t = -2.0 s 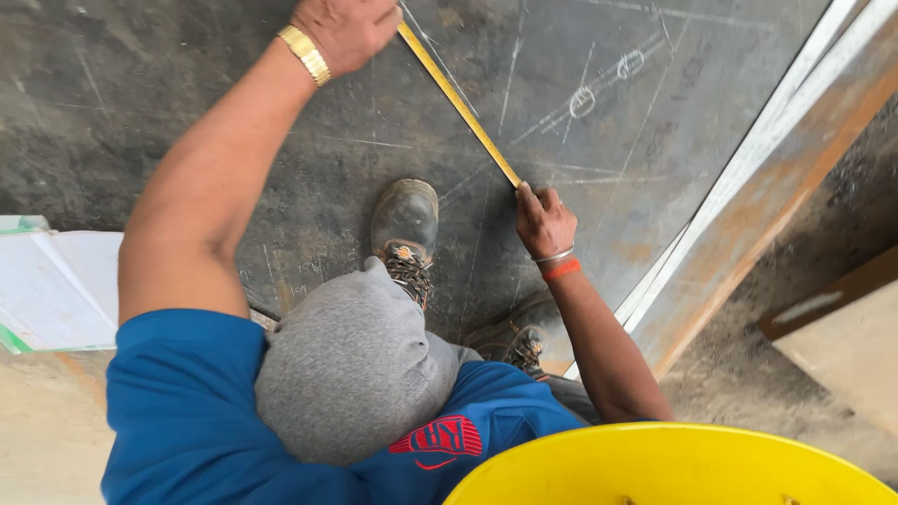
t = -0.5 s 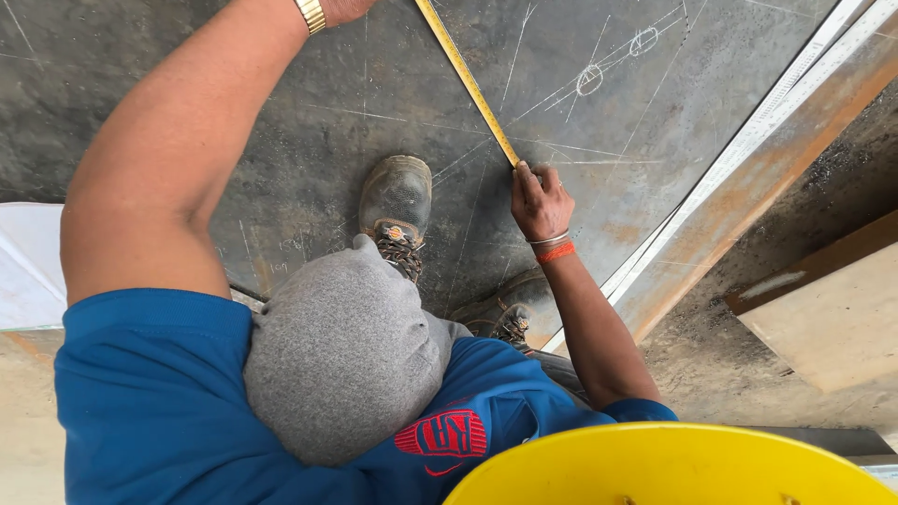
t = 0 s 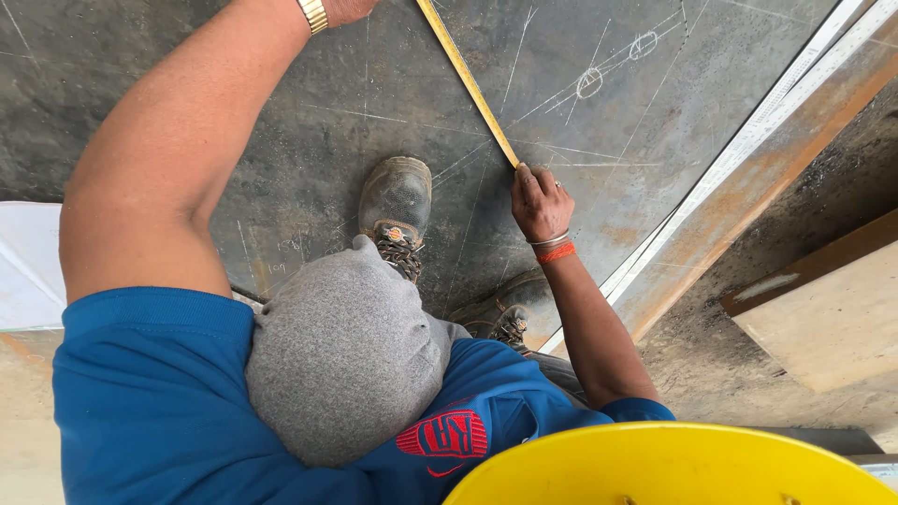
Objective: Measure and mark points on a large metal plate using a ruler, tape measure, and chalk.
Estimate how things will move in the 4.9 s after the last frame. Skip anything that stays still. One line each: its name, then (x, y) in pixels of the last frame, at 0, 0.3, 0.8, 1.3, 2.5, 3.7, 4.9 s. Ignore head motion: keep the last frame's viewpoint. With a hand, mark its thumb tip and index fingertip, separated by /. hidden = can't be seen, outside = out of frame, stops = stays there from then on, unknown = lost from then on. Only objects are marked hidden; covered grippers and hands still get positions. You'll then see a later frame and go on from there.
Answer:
yellow tape measure: (462, 70) (461, 60) (466, 64) (466, 65) (461, 68) (460, 64) (450, 45)
white chalk piece: hidden hidden (536, 88) (492, 66) (466, 41) (461, 43) (499, 20)
right hand: (518, 177)/(520, 168) (518, 175)/(523, 168) (536, 85)/(539, 75) (500, 65)/(501, 59) (476, 39)/(470, 32) (471, 40)/(472, 39) (509, 20)/(513, 24)

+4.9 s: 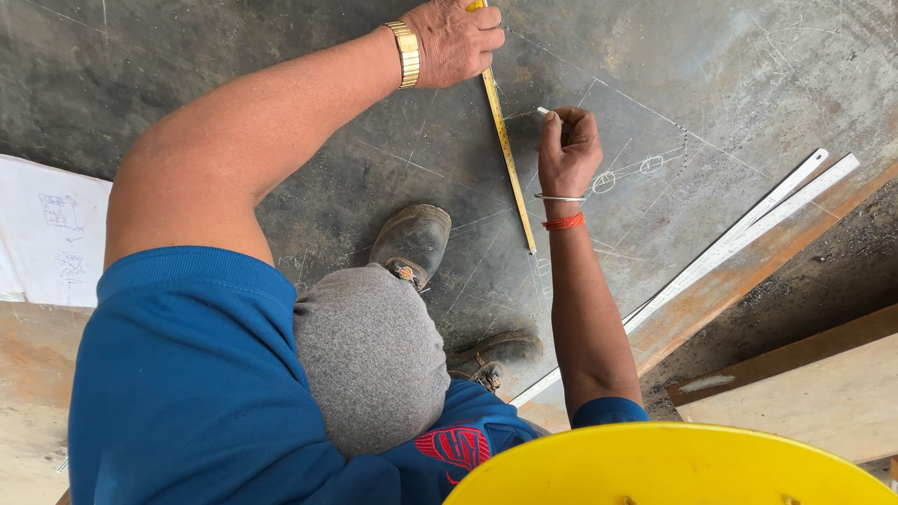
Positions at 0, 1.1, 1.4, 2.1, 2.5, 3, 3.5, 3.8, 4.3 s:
yellow tape measure: (498, 121) (491, 101) (498, 120) stops
white chalk piece: (544, 112) (528, 105) (524, 102) (505, 77) (502, 76) stops
right hand: (553, 115)/(555, 118) (502, 146)/(513, 132) (525, 111)/(531, 99) (515, 80)/(513, 70) (511, 76)/(511, 68) stops

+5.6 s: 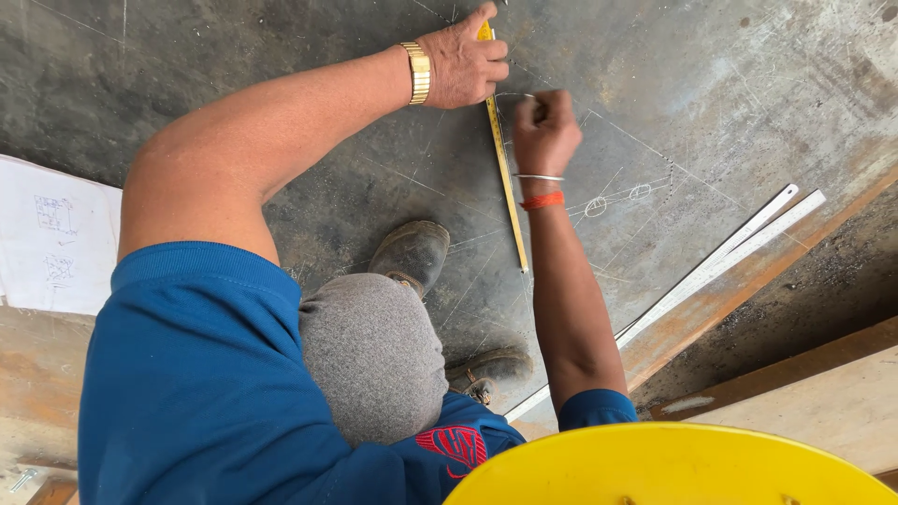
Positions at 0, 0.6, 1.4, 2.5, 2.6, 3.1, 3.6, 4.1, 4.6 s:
yellow tape measure: (500, 144) (440, 148) (438, 148) (438, 148) (436, 146) (427, 100) (643, 479) (642, 462) (593, 460)
white chalk piece: (530, 97) (534, 127) (496, 108) (509, 133) (489, 153) hidden hidden hidden hidden
left hand: (476, 84)/(468, 83) (401, 100)/(396, 103) (399, 101)/(396, 105) (399, 99)/(398, 102) (398, 98)/(397, 102) (416, 102)/(466, 99) outside (433, 440)/(454, 379) (432, 470)/(449, 399)
right hand: (537, 100)/(541, 103) (539, 122)/(536, 113) (498, 111)/(496, 104) (510, 141)/(511, 136) (499, 159)/(500, 155) (616, 417)/(618, 401) (591, 483)/(602, 434) (636, 474)/(638, 451) (591, 474)/(583, 452)

